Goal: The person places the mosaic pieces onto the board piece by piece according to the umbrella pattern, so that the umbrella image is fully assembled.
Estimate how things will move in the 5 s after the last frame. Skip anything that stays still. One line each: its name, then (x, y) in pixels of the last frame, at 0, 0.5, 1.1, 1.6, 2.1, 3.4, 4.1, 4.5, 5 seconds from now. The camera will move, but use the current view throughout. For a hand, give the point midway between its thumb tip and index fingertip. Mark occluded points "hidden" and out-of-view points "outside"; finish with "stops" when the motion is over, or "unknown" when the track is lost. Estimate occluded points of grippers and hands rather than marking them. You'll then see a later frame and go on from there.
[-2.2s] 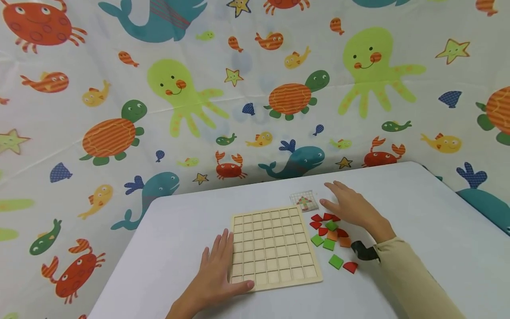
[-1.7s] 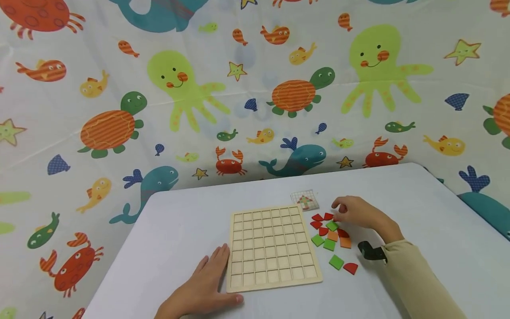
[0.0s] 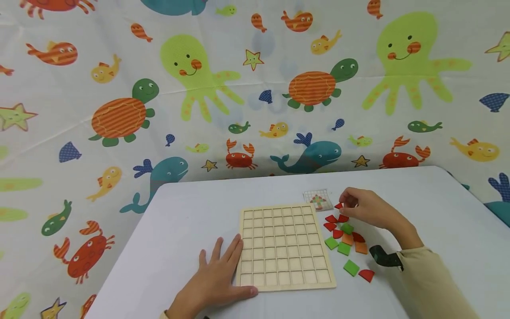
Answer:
red triangle tile: (339, 206) (289, 209) (277, 218) stops
right hand: (336, 209) (287, 211) (274, 219) (274, 221) (274, 220) (342, 215) (337, 215) stops

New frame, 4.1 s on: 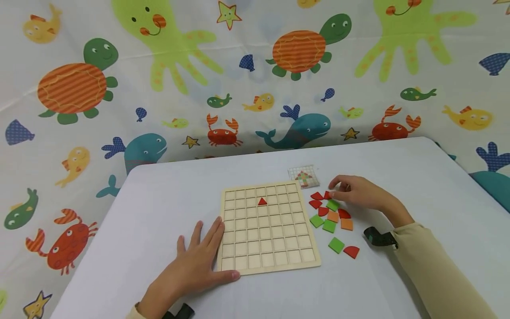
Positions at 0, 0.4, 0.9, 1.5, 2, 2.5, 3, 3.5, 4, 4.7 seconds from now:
red quarter-circle tile: (328, 195) (328, 195) (326, 195) (327, 195) (328, 194) (327, 194) (326, 193) (326, 189) (326, 185) (307, 179)
right hand: (325, 194) (324, 194) (322, 194) (324, 193) (324, 190) (306, 190) (319, 198) (321, 194) (322, 197) (301, 190)

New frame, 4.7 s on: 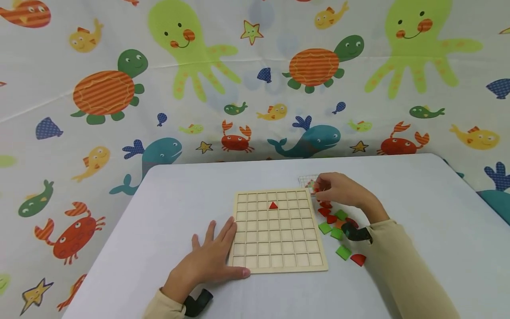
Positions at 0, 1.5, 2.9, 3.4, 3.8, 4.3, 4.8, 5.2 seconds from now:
red quarter-circle tile: (317, 186) (262, 212) stops
green square tile: (341, 214) (341, 214) (341, 214) (341, 214) (341, 214) (341, 214) (340, 209) (343, 204)
right hand: (312, 196) (257, 211) (281, 192) (331, 182) (339, 204) (337, 215) (337, 210) (340, 203)

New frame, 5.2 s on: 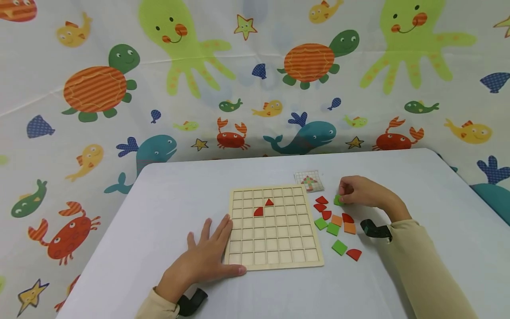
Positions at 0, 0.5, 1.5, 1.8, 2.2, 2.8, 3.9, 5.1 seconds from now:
green square tile: (339, 200) (321, 190) (273, 203) (270, 208) (268, 210) stops
red quarter-circle tile: (326, 214) (326, 214) hidden hidden hidden hidden hidden (315, 201)
green square tile: (320, 223) (320, 223) (320, 223) (320, 223) (320, 223) (320, 223) (320, 223) (318, 209)
green square tile: (339, 247) (339, 247) (339, 247) (339, 247) (339, 247) (339, 247) (339, 247) (336, 215)
right hand: (335, 199) (317, 188) (271, 203) (267, 207) (265, 209) (267, 207) (291, 201) (326, 208)

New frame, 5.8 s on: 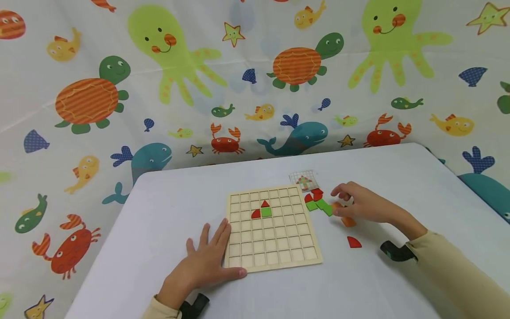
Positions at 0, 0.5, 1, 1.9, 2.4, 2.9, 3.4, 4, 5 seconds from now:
red quarter-circle tile: (354, 242) (352, 241) (342, 237) (288, 198) (279, 209) (280, 210) (277, 212) stops
right hand: (328, 207) (348, 247) (338, 241) (284, 200) (275, 209) (277, 210) (275, 212) (274, 218) (272, 218)

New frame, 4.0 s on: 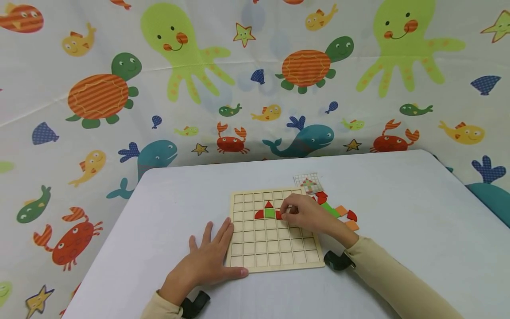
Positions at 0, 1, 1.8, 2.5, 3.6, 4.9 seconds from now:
red quarter-circle tile: (321, 195) (321, 195) (322, 195) (322, 195) (333, 192) (340, 192)
right hand: (277, 219) (275, 218) (312, 187) (320, 196) (326, 199) (332, 200)

